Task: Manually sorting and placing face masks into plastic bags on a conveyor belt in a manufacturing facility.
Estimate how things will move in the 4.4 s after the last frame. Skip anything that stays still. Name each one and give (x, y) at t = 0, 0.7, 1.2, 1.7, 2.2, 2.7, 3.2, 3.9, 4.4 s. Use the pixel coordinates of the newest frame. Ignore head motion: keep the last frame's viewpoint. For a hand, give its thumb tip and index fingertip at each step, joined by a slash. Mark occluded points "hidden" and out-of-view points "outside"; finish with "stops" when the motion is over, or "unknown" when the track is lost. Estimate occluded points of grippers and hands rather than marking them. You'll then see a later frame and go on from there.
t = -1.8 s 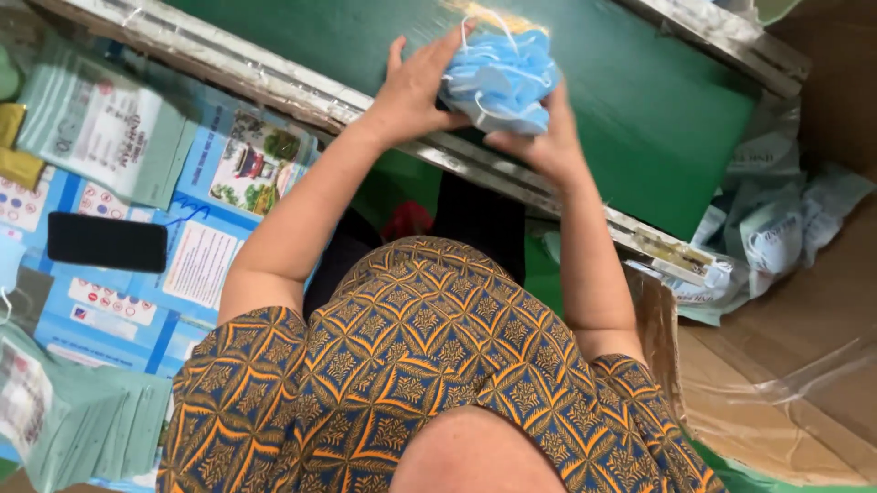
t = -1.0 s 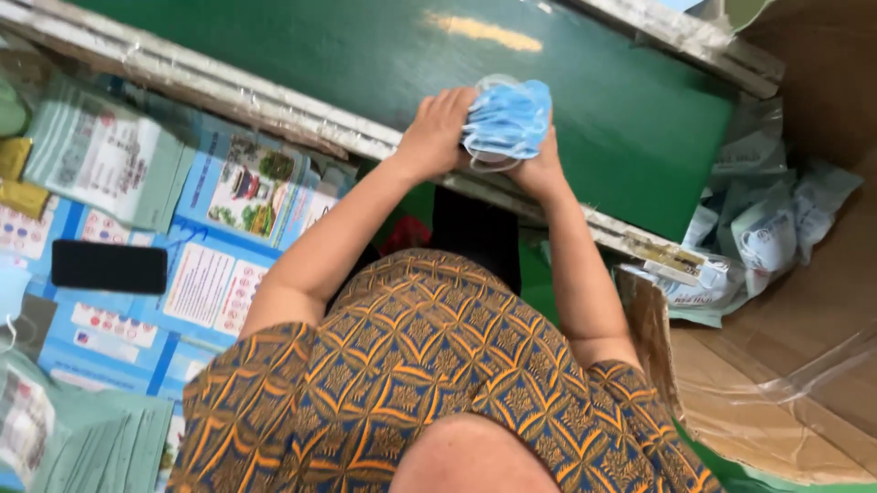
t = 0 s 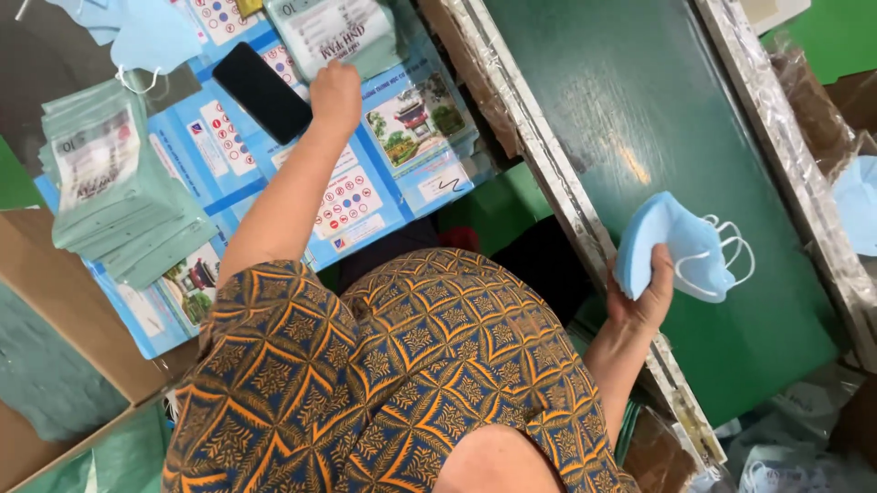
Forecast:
stack of blue face masks: (674, 249) (584, 195) (664, 225) (570, 267) (572, 262) (561, 215) (620, 249) hidden hidden
pale green printed plastic bag: (336, 30) (499, 78) (589, 210) (581, 259) (597, 249) (568, 194) (628, 229) hidden hidden
left hand: (346, 84)/(348, 78) (497, 127)/(487, 125) (612, 223)/(602, 214) (610, 250)/(614, 239) (602, 235)/(605, 222) (573, 172)/(579, 158) (580, 145)/(573, 157) (593, 118)/(584, 121) (607, 105)/(585, 115)
right hand: (666, 247)/(654, 238) (585, 209)/(584, 192) (633, 235)/(647, 218) (573, 279)/(590, 262) (625, 256)/(642, 243) (685, 267)/(688, 269) (640, 269)/(637, 252) (737, 155)/(713, 153) (694, 141)/(698, 147)

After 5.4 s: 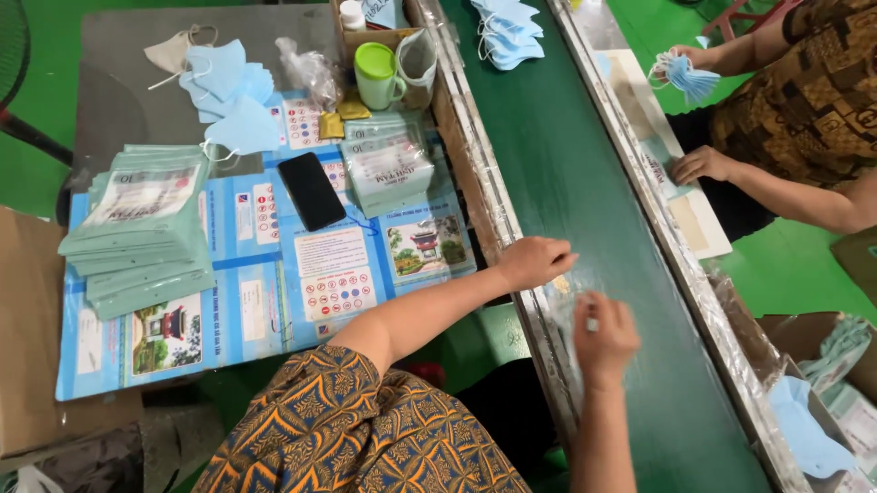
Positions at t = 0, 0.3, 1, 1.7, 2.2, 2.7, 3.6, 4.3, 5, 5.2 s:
stack of blue face masks: (510, 33) (510, 33) (510, 33) (510, 33) (510, 33) (596, 159) (624, 295) (636, 287) (640, 277) (627, 297)
left hand: (576, 257)/(560, 261) (576, 260)/(560, 263) (580, 264)/(564, 265) (582, 263)/(563, 265) (569, 260)/(605, 197) (575, 187)/(582, 180) (580, 307)/(609, 222) (582, 258)/(591, 236) (581, 292)/(598, 258) (566, 293)/(594, 267)
right hand: (592, 294)/(595, 295) (561, 302)/(573, 318) (602, 302)/(611, 324) (602, 299)/(609, 320) (595, 304)/(603, 318) (602, 311)/(632, 305) (585, 303)/(607, 281) (614, 292)/(639, 276) (605, 287)/(695, 271) (591, 297)/(646, 270)

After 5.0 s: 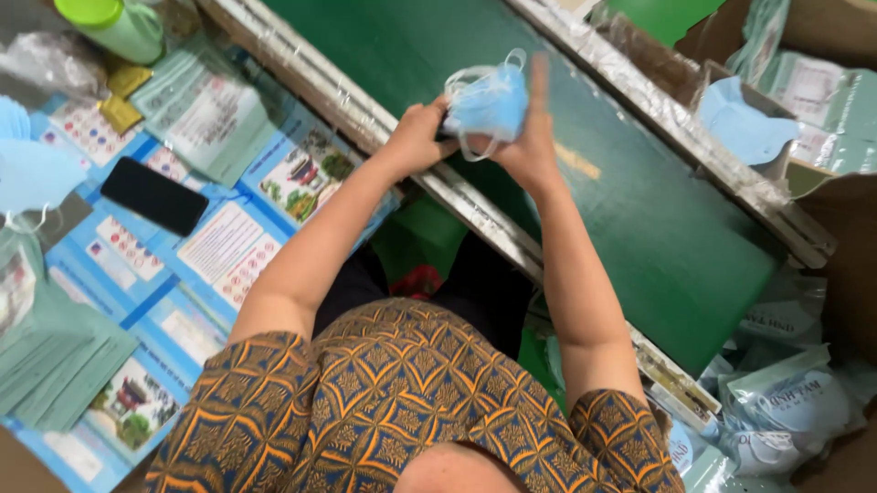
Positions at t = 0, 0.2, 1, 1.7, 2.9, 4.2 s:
stack of blue face masks: (488, 104) (485, 130) (421, 142) (319, 201) (163, 267) (48, 385)
pale green printed plastic bag: (206, 112) (206, 112) (185, 121) (342, 104) (395, 221) (395, 243)
left hand: (469, 146)/(466, 100) (456, 156)/(465, 113) (221, 175)/(219, 167) (340, 145)/(332, 152) (396, 186)/(402, 179) (408, 206)/(407, 191)
right hand: (482, 129)/(556, 52) (488, 141)/(521, 79) (504, 106)/(523, 76) (424, 149)/(430, 122) (441, 236)/(441, 215) (485, 226)/(481, 210)

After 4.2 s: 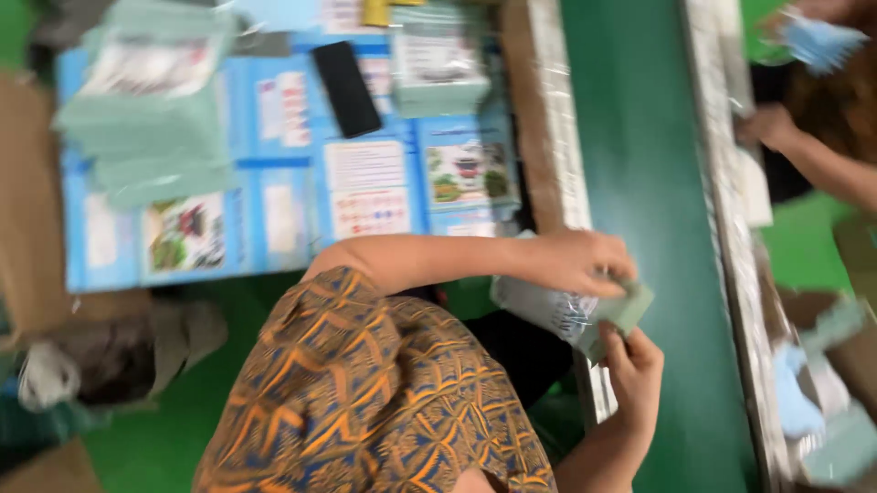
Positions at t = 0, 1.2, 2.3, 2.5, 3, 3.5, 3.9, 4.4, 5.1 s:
stack of blue face masks: hidden outside outside outside outside (663, 24) (691, 286) (688, 289) (662, 288)
left hand: (614, 293)/(619, 280) (632, 201)/(627, 200) (626, 207)/(623, 204) (627, 209)/(624, 206) (625, 202)/(681, 158) (624, 69)/(650, 57) (629, 256)/(671, 239) (616, 293)/(667, 230) (559, 229)/(597, 209)
right hand: (614, 340)/(619, 325) (609, 281)/(613, 301) (605, 286)/(608, 304) (605, 286)/(610, 305) (608, 285)/(611, 304) (615, 285)/(624, 299) (637, 296)/(660, 285) (613, 282)/(679, 271) (617, 294)/(643, 270)

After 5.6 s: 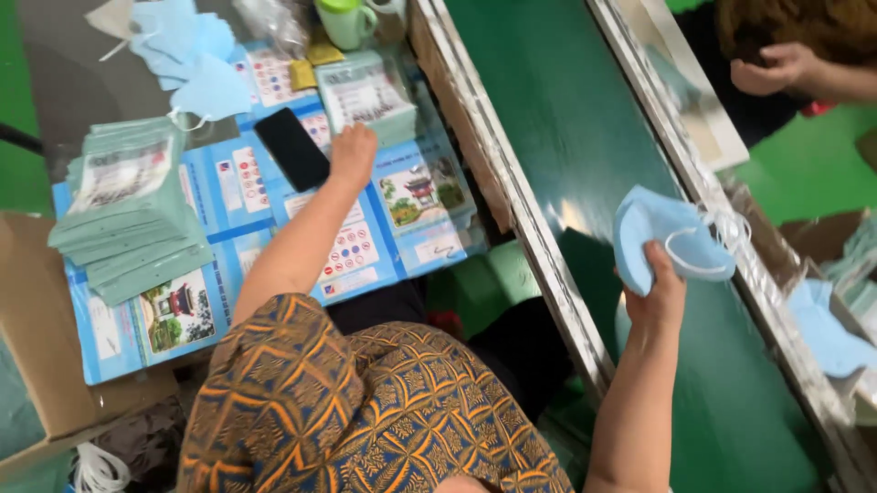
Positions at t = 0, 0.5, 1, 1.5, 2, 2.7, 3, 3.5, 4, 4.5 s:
stack of blue face masks: (671, 240) (613, 242) (587, 250) (537, 294) (494, 300) (486, 285) (456, 273) (529, 255) hidden hidden
pale green printed plastic bag: (366, 96) (460, 127) (493, 209) (506, 297) (501, 287) (508, 272) (477, 256) (546, 250) hidden hidden
left hand: (362, 148)/(367, 140) (462, 167)/(456, 165) (543, 253)/(535, 248) (543, 258)/(545, 258) (555, 282)/(561, 277) (546, 254)/(542, 245) (526, 214)/(519, 216) (566, 213)/(562, 217) (563, 168)/(568, 165) (560, 164)/(561, 161)
right hand: (656, 244)/(659, 230) (601, 239)/(617, 219) (568, 252)/(577, 237) (562, 304)/(561, 282) (532, 299)/(537, 284) (570, 262)/(577, 258) (625, 284)/(631, 283) (605, 312)/(599, 320) (678, 302)/(671, 290) (568, 223)/(569, 218)

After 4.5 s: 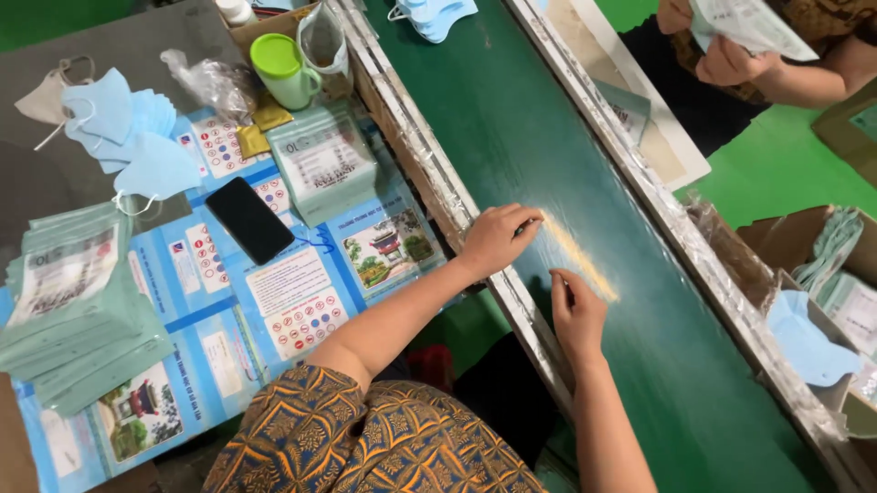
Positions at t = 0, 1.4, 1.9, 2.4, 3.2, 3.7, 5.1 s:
stack of blue face masks: (436, 14) (436, 14) (436, 14) (436, 14) (436, 14) (436, 14) (590, 251)
left hand: (537, 223)/(539, 219) (544, 226)/(547, 221) (544, 228)/(549, 213) (545, 228)/(549, 218) (544, 227)/(549, 216) (491, 73)/(472, 27) (536, 302)/(567, 225)
right hand: (555, 278)/(556, 272) (556, 279)/(555, 272) (555, 280)/(555, 273) (557, 279)/(556, 271) (557, 277)/(558, 271) (552, 276)/(555, 268) (560, 291)/(610, 261)

